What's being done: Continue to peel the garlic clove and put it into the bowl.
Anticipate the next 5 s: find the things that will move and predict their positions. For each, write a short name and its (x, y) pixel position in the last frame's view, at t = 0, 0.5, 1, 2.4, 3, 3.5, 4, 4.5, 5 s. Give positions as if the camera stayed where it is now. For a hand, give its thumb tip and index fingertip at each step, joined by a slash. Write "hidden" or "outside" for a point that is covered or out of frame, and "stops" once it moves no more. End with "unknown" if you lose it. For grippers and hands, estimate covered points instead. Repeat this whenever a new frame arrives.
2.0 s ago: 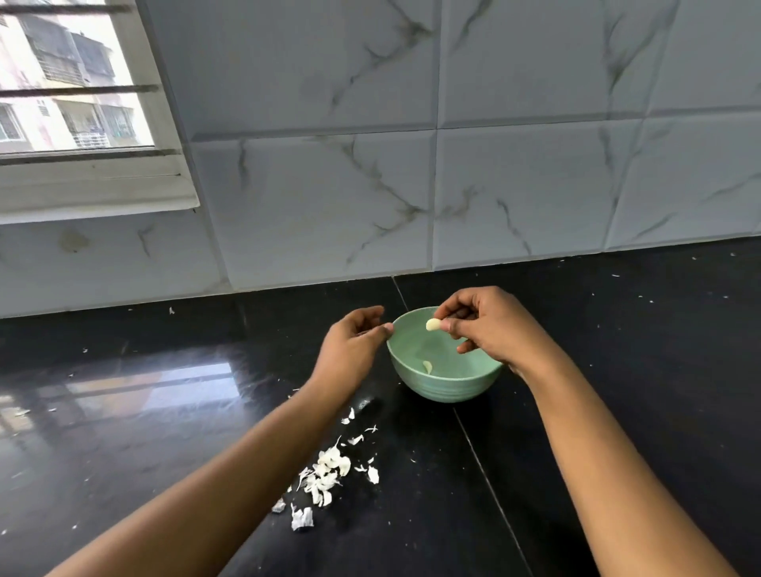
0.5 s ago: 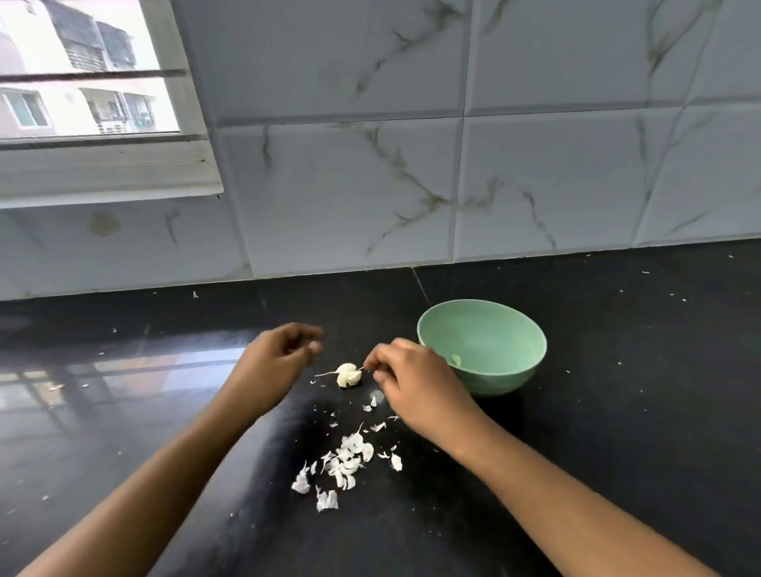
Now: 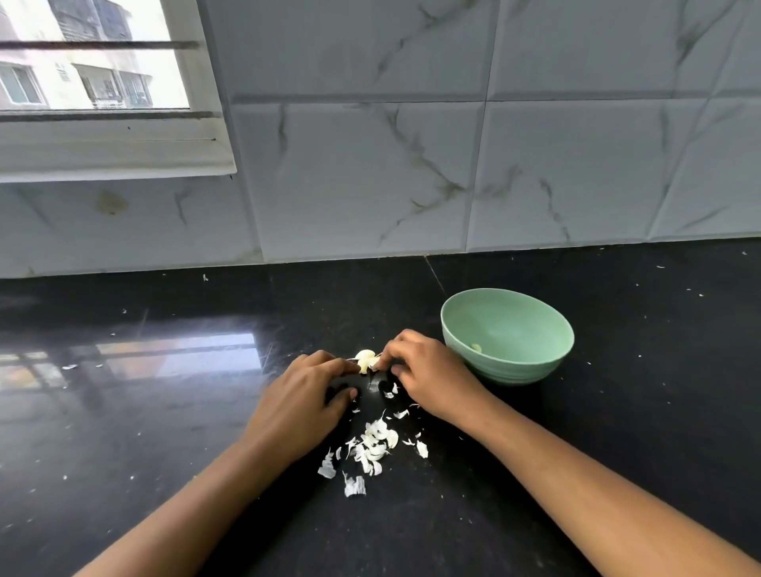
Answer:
small garlic clove with thin stem: (372, 363) (388, 377) (371, 380) (383, 372) (388, 374) (389, 373) (389, 374) (388, 377) (376, 386)
left hand: (357, 382)/(363, 357) (363, 391)/(373, 372) (365, 383)/(369, 364) (370, 407)/(370, 377) (368, 400)/(365, 381) (374, 412)/(355, 379) (377, 412)/(369, 383) (358, 378)/(366, 363) (380, 382)/(380, 370)
right hand: (393, 365)/(377, 365) (383, 378)/(382, 371) (372, 384)/(369, 383) (384, 373)/(380, 367) (385, 375)/(382, 369) (386, 373)/(385, 367) (388, 374)/(383, 367) (386, 379)/(383, 368) (374, 393)/(369, 371)

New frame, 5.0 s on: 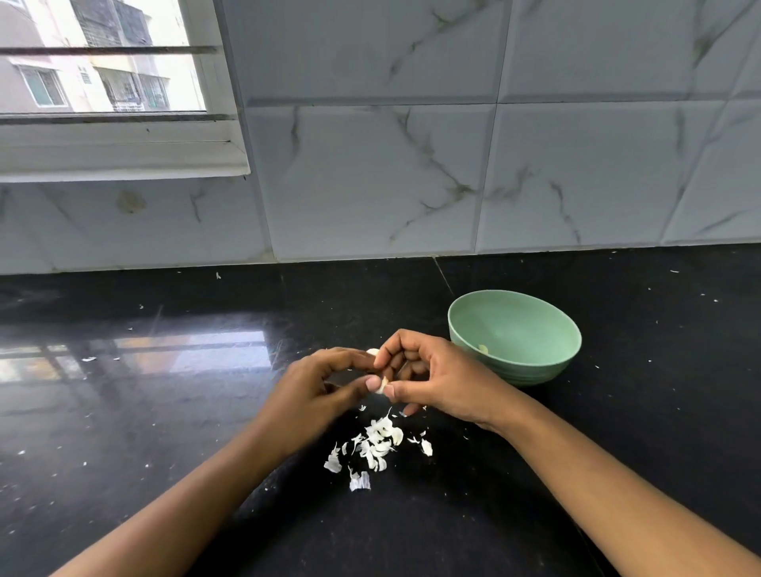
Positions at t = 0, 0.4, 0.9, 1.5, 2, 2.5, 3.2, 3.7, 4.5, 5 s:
small garlic clove with thin stem: (382, 384) (375, 374) (372, 369) (403, 366) hidden hidden hidden (377, 371) stops
left hand: (386, 380)/(387, 368) (376, 378)/(382, 389) (374, 377)/(380, 377) (354, 408)/(365, 371) (352, 415)/(371, 375) (352, 418)/(369, 376) (350, 419)/(368, 379) (373, 380)/(379, 356) (378, 384)/(380, 369) (379, 388)/(384, 368)
right hand: (380, 390)/(376, 369) (377, 378)/(377, 365) (369, 385)/(370, 365) (398, 369)/(398, 364) (397, 377)/(393, 377) (390, 375)/(388, 376) (383, 387)/(384, 387) (383, 379)/(377, 368) (383, 371)/(381, 374) (380, 368)/(381, 375)

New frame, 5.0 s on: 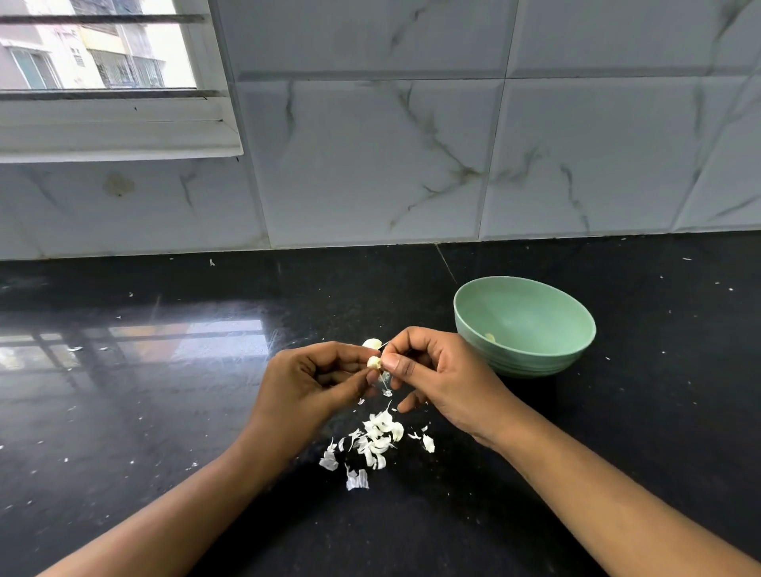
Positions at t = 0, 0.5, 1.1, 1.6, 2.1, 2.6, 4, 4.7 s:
small garlic clove with thin stem: (373, 363) (377, 367) (345, 342) (365, 360) (376, 375) (378, 369) (379, 368) (366, 360)
left hand: (378, 383)/(384, 360) (386, 383)/(385, 357) (354, 354)/(352, 345) (366, 376)/(373, 365) (373, 381)/(385, 378) (380, 382)/(384, 367) (377, 379)/(382, 373) (366, 368)/(369, 357)
right hand: (380, 361)/(380, 368) (378, 361)/(387, 370) (396, 346)/(402, 357) (416, 362)/(400, 366) (382, 371)/(376, 371) (383, 364)/(386, 365) (384, 344)/(383, 350) (401, 350)/(401, 350)

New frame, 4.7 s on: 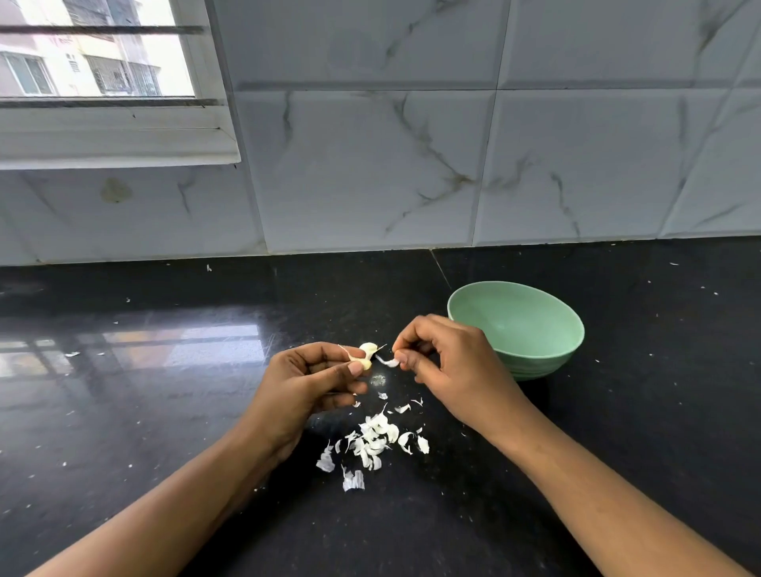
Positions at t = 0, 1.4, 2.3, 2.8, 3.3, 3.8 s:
small garlic clove with thin stem: (363, 363) (367, 363) (362, 358) (373, 369) (374, 368) (380, 375)
left hand: (362, 370)/(365, 361) (367, 374)/(367, 358) (362, 365)/(361, 355) (375, 384)/(372, 370) (373, 385)/(370, 371) (384, 389)/(377, 374)
right hand: (397, 353)/(397, 353) (406, 355)/(377, 364) (391, 368)/(395, 367) (379, 367)/(379, 369) (384, 366)/(389, 370) (401, 349)/(408, 355)

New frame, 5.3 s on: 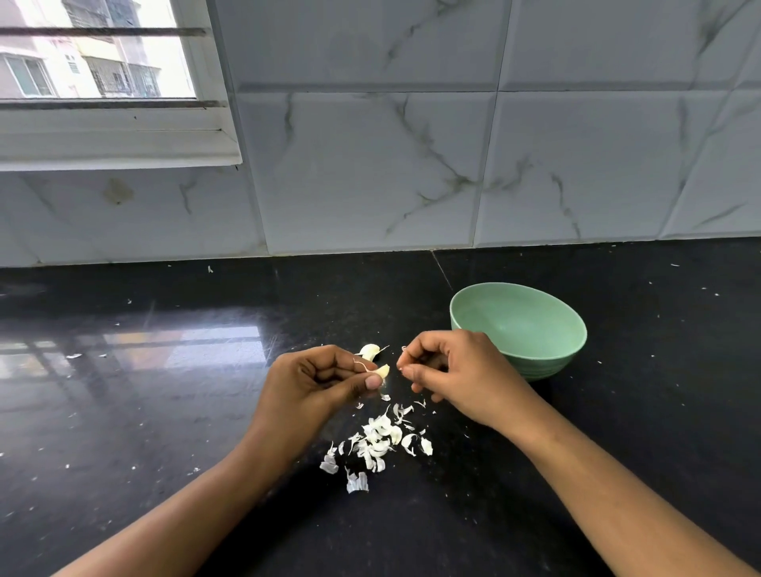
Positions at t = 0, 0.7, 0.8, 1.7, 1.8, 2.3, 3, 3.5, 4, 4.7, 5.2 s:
small garlic clove with thin stem: (382, 371) (379, 371) (379, 370) (377, 371) (376, 370) (379, 374) (382, 376) (378, 367) (379, 369) (362, 351) (365, 357)
left hand: (382, 387)/(375, 375) (376, 376)/(377, 372) (376, 377)/(377, 373) (374, 382)/(371, 375) (374, 381)/(371, 375) (380, 387)/(373, 378) (385, 390)/(382, 385) (381, 381)/(371, 376) (379, 373)/(387, 372) (361, 363)/(365, 350) (365, 367)/(374, 352)
right hand: (401, 369)/(400, 372) (401, 369)/(392, 369) (401, 370)/(389, 373) (382, 366)/(376, 359) (397, 379)/(385, 369) (388, 375)/(386, 370) (388, 369)/(386, 380) (383, 361)/(384, 373) (380, 360)/(384, 370) (386, 354)/(386, 362) (389, 368)/(404, 367)

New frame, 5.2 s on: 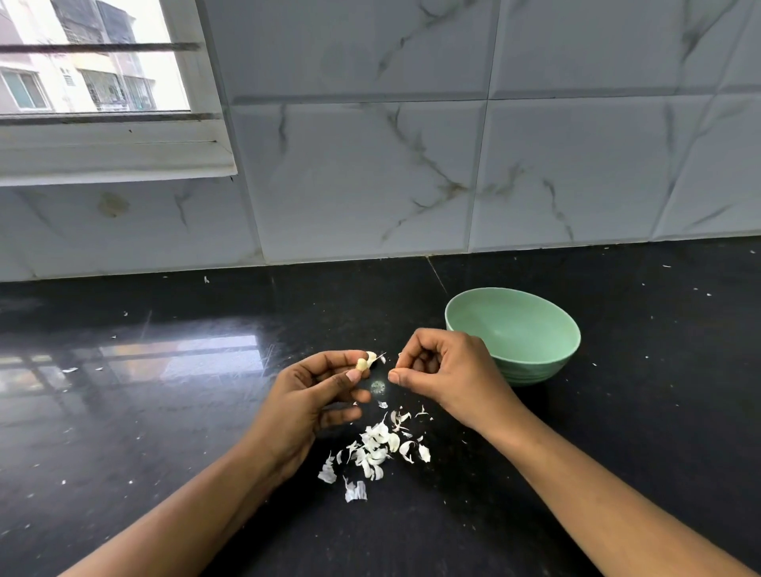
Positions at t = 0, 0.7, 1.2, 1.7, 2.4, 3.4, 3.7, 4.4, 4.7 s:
small garlic clove with thin stem: (361, 365) (370, 376) (379, 379) (375, 374) (359, 354) (374, 372) (371, 368) (365, 363) (363, 363)
left hand: (362, 375)/(371, 360) (373, 385)/(370, 371) (375, 389)/(380, 370) (366, 388)/(375, 369) (359, 365)/(373, 368) (373, 382)/(377, 372) (370, 383)/(378, 373) (363, 378)/(372, 364) (363, 375)/(376, 366)
right hand: (386, 376)/(400, 375) (374, 377)/(377, 380) (386, 371)/(391, 377) (387, 360)/(391, 373) (396, 390)/(390, 386) (370, 379)/(373, 365) (368, 374)/(371, 359) (364, 371)/(374, 371) (373, 377)/(382, 378)

